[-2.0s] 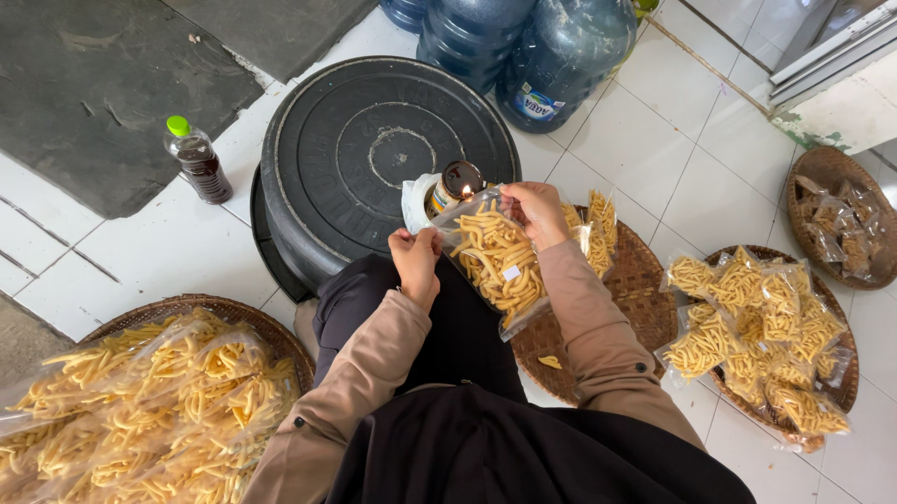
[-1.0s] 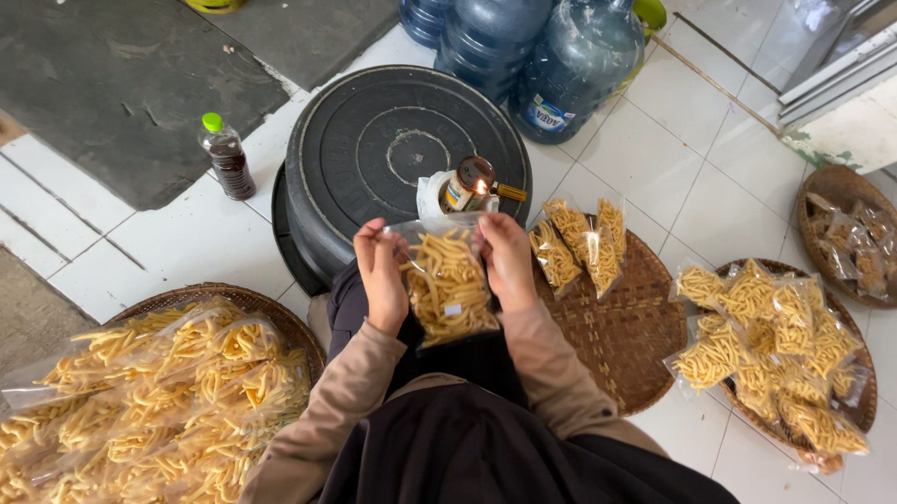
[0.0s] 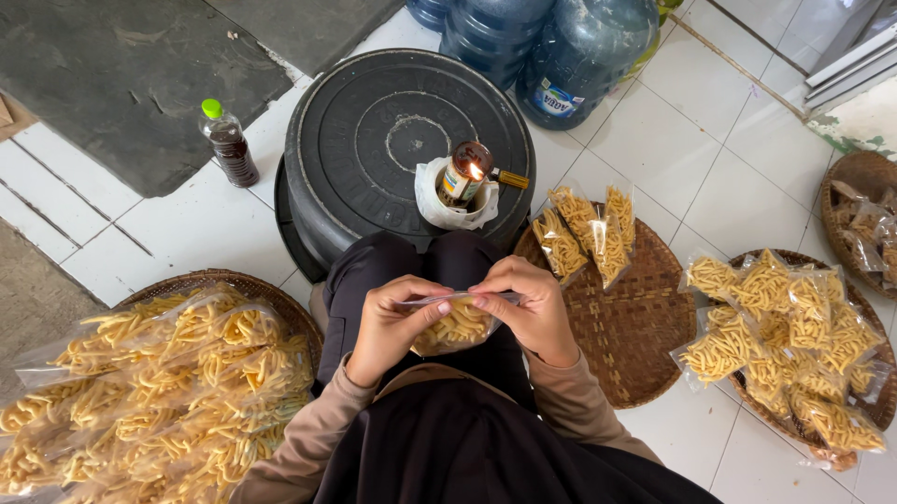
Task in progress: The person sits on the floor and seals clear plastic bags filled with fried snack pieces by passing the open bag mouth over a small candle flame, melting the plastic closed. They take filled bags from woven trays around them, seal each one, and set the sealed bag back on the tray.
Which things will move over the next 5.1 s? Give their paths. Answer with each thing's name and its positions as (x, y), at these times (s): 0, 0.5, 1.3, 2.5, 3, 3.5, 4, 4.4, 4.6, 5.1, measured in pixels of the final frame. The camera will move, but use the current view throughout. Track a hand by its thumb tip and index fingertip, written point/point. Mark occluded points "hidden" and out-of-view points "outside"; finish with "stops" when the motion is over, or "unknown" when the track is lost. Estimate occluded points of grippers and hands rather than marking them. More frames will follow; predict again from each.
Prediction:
clear plastic bag of fried snack sticks with white label: (453, 325) (456, 329) (459, 309) (468, 291) (474, 286) (474, 285) (470, 287) stops
left hand: (445, 307)/(448, 296) (457, 301)/(457, 294) (450, 259)/(454, 257) (432, 223)/(433, 228) (435, 219)/(437, 223) (434, 218)/(437, 224) (425, 225)/(426, 228) stops
right hand: (472, 300)/(473, 289) (466, 293)/(472, 290) (483, 259)/(483, 252) (487, 222)/(480, 224) (495, 213)/(489, 219) (494, 211)/(489, 218) (484, 212)/(480, 220) stops

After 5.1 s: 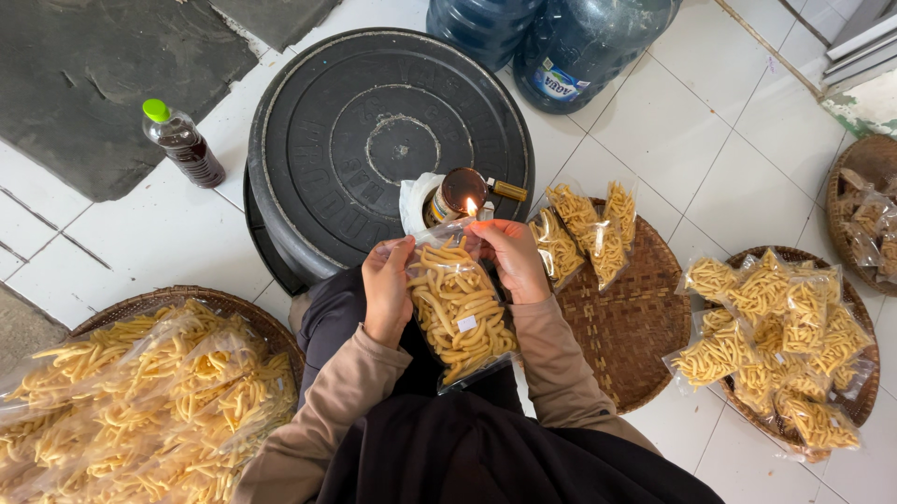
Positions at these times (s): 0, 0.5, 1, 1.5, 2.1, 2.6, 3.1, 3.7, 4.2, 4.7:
clear plastic bag of fried snack sticks with white label: (460, 305) (462, 304) (471, 299) (473, 298) (474, 298) (476, 302) (478, 299) stops
left hand: (407, 240)/(409, 242) (412, 235)/(412, 237) (422, 232)/(423, 235) (427, 228)/(428, 231) (457, 230)/(448, 228) (458, 227)/(456, 233) (455, 226)/(454, 230) stops
right hand: (480, 225)/(470, 230) (485, 221)/(475, 226) (495, 218)/(484, 223) (499, 217)/(491, 222) (499, 216)/(490, 221) (490, 223)/(486, 228) stops

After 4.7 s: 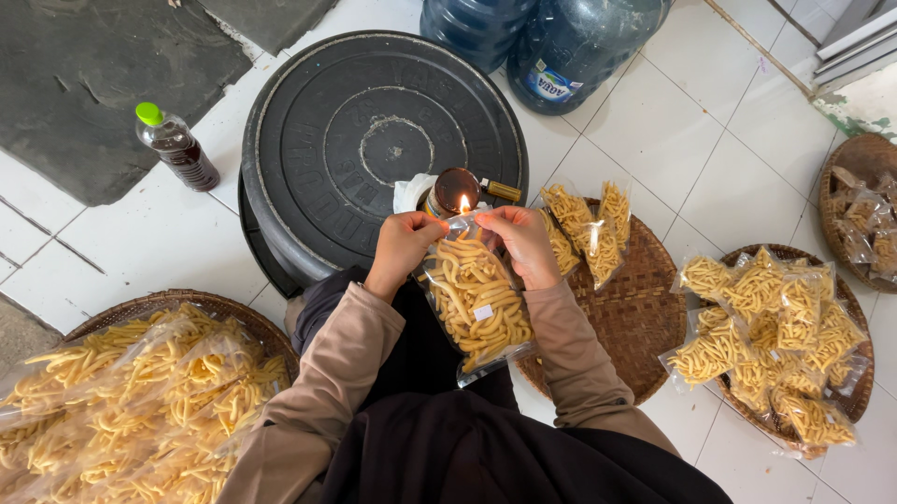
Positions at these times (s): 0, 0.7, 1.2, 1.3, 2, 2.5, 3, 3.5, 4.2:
clear plastic bag of fried snack sticks with white label: (475, 295) (476, 294) (479, 291) (480, 291) (484, 288) (485, 286) (490, 284) (494, 283) (497, 281)
right hand: (483, 217)/(481, 222) (485, 214)/(484, 219) (490, 212)/(488, 217) (491, 212)/(490, 216) (495, 210)/(495, 215) (498, 207)/(500, 214) (506, 205)/(506, 210) (511, 206)/(510, 212) (519, 205)/(519, 212)

